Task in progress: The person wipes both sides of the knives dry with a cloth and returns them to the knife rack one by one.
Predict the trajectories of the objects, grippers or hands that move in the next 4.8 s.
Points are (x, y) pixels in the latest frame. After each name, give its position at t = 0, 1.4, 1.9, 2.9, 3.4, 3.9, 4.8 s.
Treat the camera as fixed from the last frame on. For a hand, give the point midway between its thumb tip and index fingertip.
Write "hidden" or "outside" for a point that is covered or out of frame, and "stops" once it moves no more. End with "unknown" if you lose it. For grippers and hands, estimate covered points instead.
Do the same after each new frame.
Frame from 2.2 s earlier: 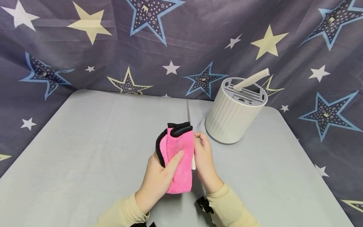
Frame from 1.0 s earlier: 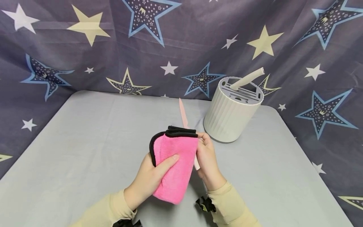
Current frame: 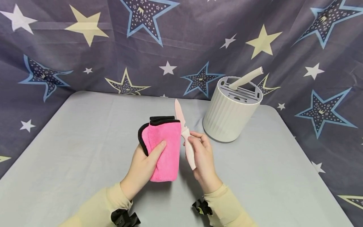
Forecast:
pink cloth with black trim: (162, 148) (169, 147) (174, 154) (177, 160) (172, 155) (167, 150) (170, 155)
pale pink knife: (185, 133) (184, 135) (190, 133) (193, 131) (189, 135) (185, 138) (189, 136)
left hand: (161, 140) (168, 139) (174, 146) (176, 149) (170, 145) (166, 140) (170, 147)
right hand: (185, 135) (182, 133) (187, 129) (190, 128) (185, 132) (181, 137) (185, 134)

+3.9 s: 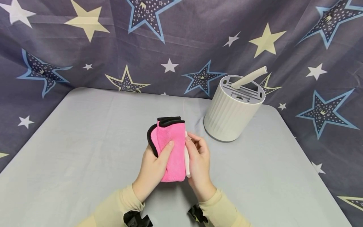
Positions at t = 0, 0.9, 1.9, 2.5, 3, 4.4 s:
pink cloth with black trim: (168, 149) (171, 154) (177, 166) (182, 177) (183, 178) (158, 152)
pale pink knife: (186, 137) (191, 135) (195, 130) (198, 126) (205, 122) (263, 105)
left hand: (167, 139) (171, 145) (178, 155) (184, 161) (184, 163) (156, 144)
right hand: (182, 136) (186, 133) (192, 128) (191, 127) (197, 124) (265, 108)

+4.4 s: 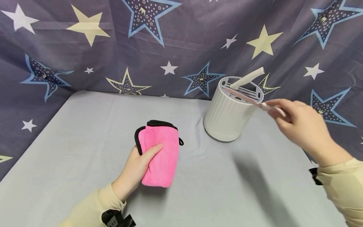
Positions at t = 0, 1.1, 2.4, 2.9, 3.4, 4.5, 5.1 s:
pink cloth with black trim: (159, 153) (153, 148) (144, 145) (143, 143) (140, 141) (137, 145) (137, 146)
pale pink knife: (261, 105) (286, 83) (251, 92) (252, 92) (251, 93) (255, 90) (255, 90)
left hand: (157, 144) (152, 140) (142, 137) (142, 135) (140, 133) (136, 136) (135, 137)
right hand: (263, 108) (289, 82) (254, 91) (250, 90) (250, 89) (191, 131) (172, 142)

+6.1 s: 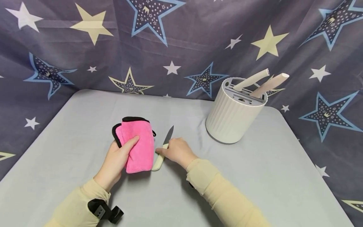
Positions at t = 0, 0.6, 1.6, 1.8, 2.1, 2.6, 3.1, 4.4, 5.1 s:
pink cloth with black trim: (136, 144) (137, 145) (139, 143) (139, 142) (140, 140) (149, 138) (158, 129) (178, 150) (172, 149)
small knife with cream handle: (164, 148) (164, 148) (179, 132) (183, 130) (188, 130) (189, 138) (188, 148) (199, 161) (193, 161)
left hand: (134, 135) (135, 136) (138, 135) (138, 134) (140, 133) (149, 131) (150, 135) (175, 148) (170, 148)
right hand: (159, 153) (161, 153) (173, 140) (178, 138) (183, 138) (188, 147) (187, 155) (181, 162) (183, 166)

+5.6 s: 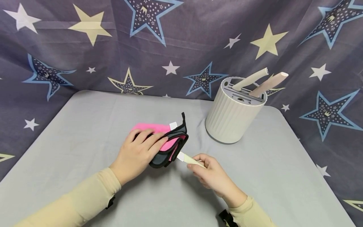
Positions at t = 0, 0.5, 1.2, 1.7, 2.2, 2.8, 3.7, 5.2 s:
pink cloth with black trim: (162, 143) (161, 144) (159, 141) (167, 147) (172, 150) (169, 149) (159, 142) (152, 137)
left hand: (158, 141) (158, 142) (158, 138) (165, 145) (169, 149) (166, 146) (158, 142) (151, 136)

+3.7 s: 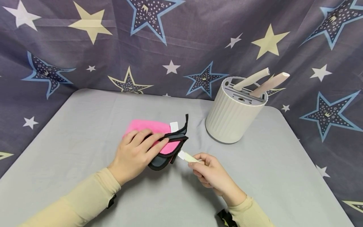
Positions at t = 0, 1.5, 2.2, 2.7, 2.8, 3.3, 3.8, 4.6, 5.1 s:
pink cloth with black trim: (159, 142) (152, 136) (156, 129) (153, 132) (153, 133) (151, 138) (159, 142) (167, 148) (165, 145)
small knife with cream handle: (187, 157) (190, 156) (194, 153) (195, 149) (194, 148) (192, 147) (188, 144) stops
left hand: (158, 141) (151, 135) (144, 134) (144, 131) (145, 131) (145, 128) (151, 131) (159, 135) (154, 133)
right hand: (184, 164) (188, 163) (191, 160) (192, 157) (192, 156) (190, 154) (186, 152) stops

